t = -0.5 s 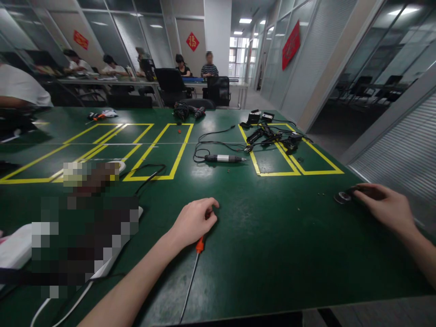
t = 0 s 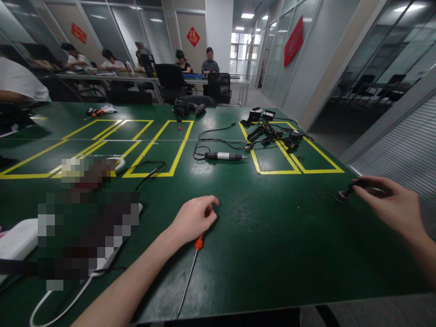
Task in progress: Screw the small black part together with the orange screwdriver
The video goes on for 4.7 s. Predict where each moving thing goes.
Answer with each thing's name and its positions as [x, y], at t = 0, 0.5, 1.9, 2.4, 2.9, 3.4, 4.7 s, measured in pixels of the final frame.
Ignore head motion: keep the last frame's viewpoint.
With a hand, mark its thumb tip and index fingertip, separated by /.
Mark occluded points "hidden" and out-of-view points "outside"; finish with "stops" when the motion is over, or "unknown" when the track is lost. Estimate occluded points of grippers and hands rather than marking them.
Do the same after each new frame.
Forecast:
right hand: [352, 188]/[356, 179] [342, 196]/[352, 186] [339, 194]/[341, 187] [348, 190]/[362, 178] [326, 197]/[320, 194] [325, 196]/[320, 197] [349, 197]/[348, 194]

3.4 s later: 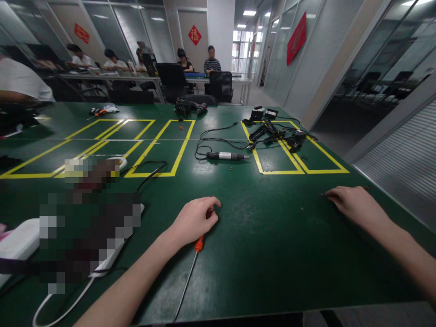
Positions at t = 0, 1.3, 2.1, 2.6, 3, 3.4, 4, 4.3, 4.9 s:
right hand: [330, 197]/[325, 198] [356, 198]/[355, 195] [348, 198]/[352, 196] [351, 199]/[354, 197] [351, 197]/[355, 196] [353, 195]/[355, 194] [354, 195]/[355, 195] [353, 197]/[355, 197] [357, 199]/[356, 197]

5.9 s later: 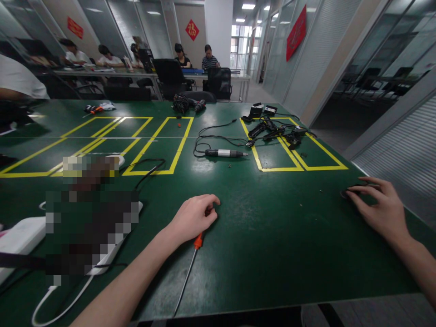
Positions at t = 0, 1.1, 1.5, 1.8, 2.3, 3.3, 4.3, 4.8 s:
orange-handled screwdriver: [197, 248] [197, 248] [197, 248] [197, 248] [197, 248] [197, 248] [213, 240] [219, 222]
small black part: [350, 192] [353, 194] [355, 193] [358, 192] [364, 189] hidden [350, 195] [352, 194]
left hand: [213, 211]/[220, 208] [213, 212]/[220, 208] [213, 211]/[220, 207] [213, 211]/[220, 207] [213, 211]/[220, 208] [213, 211]/[220, 208] [208, 200]/[219, 193] [209, 189]/[211, 195]
right hand: [348, 194]/[351, 189] [347, 193]/[357, 180] [350, 195]/[367, 175] [335, 194]/[331, 189] [322, 193]/[317, 191] [323, 192]/[325, 191] [355, 195]/[359, 193] [355, 198]/[359, 197]

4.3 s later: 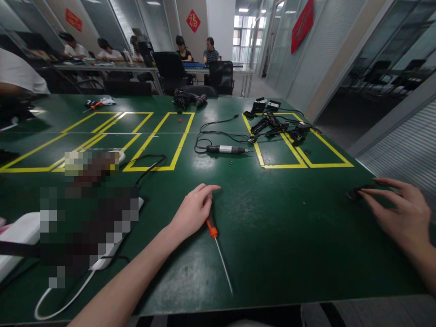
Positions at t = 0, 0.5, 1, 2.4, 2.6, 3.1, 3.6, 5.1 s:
orange-handled screwdriver: [215, 236] [221, 219] [225, 216] stops
left hand: [209, 196]/[221, 190] [210, 186]/[213, 191] [220, 191]/[215, 203] [220, 196]/[217, 201] stops

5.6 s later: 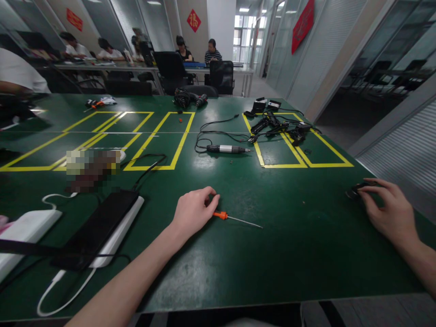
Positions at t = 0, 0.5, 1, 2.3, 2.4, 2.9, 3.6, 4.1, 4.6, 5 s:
right hand: [359, 194]/[359, 193] [363, 193]/[361, 191] [373, 189]/[371, 188] [363, 196]/[361, 193] [363, 196]/[362, 193] [363, 196]/[363, 193] [362, 197]/[364, 197] [358, 195]/[380, 182] [362, 195]/[374, 179] [364, 194]/[371, 178]

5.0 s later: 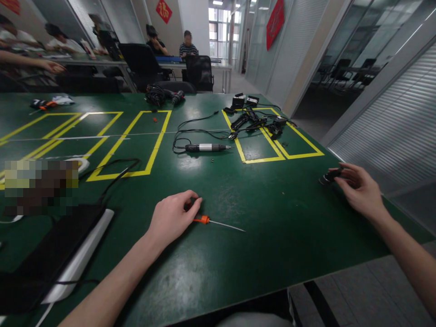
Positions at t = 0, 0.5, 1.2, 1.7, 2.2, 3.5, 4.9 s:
orange-handled screwdriver: [208, 221] [207, 220] [208, 220] [208, 220] [208, 220] [225, 191] [233, 162]
small black part: [329, 176] [329, 177] [329, 177] [328, 177] [329, 176] [225, 195] [219, 194]
left hand: [201, 200]/[198, 204] [202, 200]/[198, 204] [202, 200]/[198, 204] [202, 200]/[198, 203] [202, 201]/[198, 204] [232, 156]/[222, 159] [225, 204]/[231, 198]
right hand: [333, 180]/[337, 165] [329, 178]/[335, 164] [328, 179]/[334, 164] [328, 174]/[331, 163] [327, 177]/[329, 169] [233, 191]/[224, 181] [230, 176]/[219, 138]

